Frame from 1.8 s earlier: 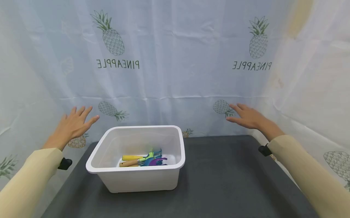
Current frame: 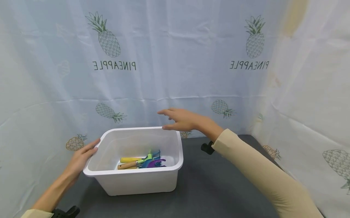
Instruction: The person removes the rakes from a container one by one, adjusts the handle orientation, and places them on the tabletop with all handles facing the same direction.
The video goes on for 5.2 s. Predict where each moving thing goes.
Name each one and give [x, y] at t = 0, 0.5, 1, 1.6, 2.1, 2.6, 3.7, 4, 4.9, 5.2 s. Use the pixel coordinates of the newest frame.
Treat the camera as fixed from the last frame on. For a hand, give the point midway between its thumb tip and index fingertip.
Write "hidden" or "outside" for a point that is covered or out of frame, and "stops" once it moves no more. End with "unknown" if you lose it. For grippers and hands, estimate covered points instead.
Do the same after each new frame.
green hand rake with wooden handle: [137, 162] [137, 162] [137, 162] [137, 162] [137, 162] [137, 162] [136, 164] [136, 164] [134, 159] [134, 154]
right hand: [159, 122] [146, 125] [135, 131] [128, 151] [125, 162] [125, 170] [125, 169] [130, 170] [127, 164] [125, 159]

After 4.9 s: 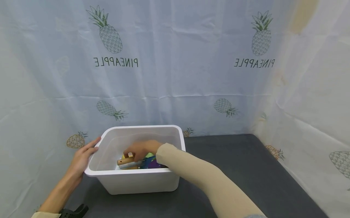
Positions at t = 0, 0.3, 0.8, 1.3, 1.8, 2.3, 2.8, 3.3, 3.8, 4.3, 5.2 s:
green hand rake with wooden handle: [136, 158] [136, 153] [136, 149] [135, 146] [135, 138] [141, 132] [162, 123] [183, 121] [202, 123] [208, 133] [209, 150]
right hand: [129, 163] [126, 158] [126, 153] [126, 150] [126, 141] [132, 136] [152, 126] [173, 124] [192, 125] [200, 134] [201, 150]

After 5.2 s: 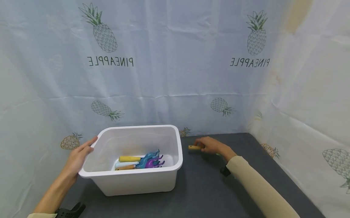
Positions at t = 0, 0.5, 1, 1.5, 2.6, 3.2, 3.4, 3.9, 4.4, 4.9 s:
right hand: [198, 150] [197, 153] [198, 155] [198, 155] [195, 135] [179, 125] [170, 125] [148, 128] [133, 135] [124, 145]

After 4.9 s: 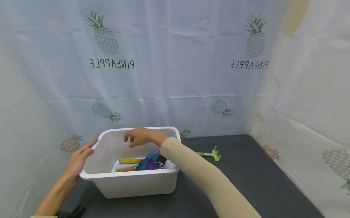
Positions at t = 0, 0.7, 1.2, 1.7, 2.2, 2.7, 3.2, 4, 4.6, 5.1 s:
blue hand rake with yellow handle: [141, 161] [141, 161] [141, 161] [142, 162] [141, 159] [140, 155] [139, 151] [137, 147] [135, 141] [136, 135]
right hand: [125, 147] [125, 157] [129, 167] [134, 169] [131, 162] [128, 156] [125, 154] [124, 149] [122, 145] [123, 137]

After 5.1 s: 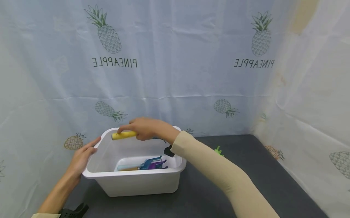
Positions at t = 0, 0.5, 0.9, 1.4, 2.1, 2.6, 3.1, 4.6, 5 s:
blue hand rake with yellow handle: [139, 134] [148, 128] [162, 126] [178, 127] [203, 135] [213, 143] [218, 155] [215, 173] [215, 174]
right hand: [126, 136] [136, 130] [150, 126] [165, 127] [189, 135] [201, 143] [206, 155] [205, 174] [204, 174]

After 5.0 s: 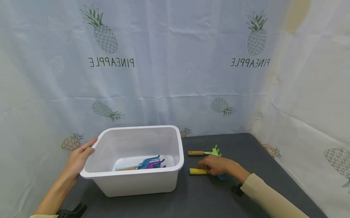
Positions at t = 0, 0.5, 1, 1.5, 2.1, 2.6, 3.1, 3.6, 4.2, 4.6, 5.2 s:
right hand: [201, 172] [201, 172] [197, 150] [185, 137] [168, 131] [150, 133] [133, 139] [124, 153] [120, 164] [122, 172] [127, 177]

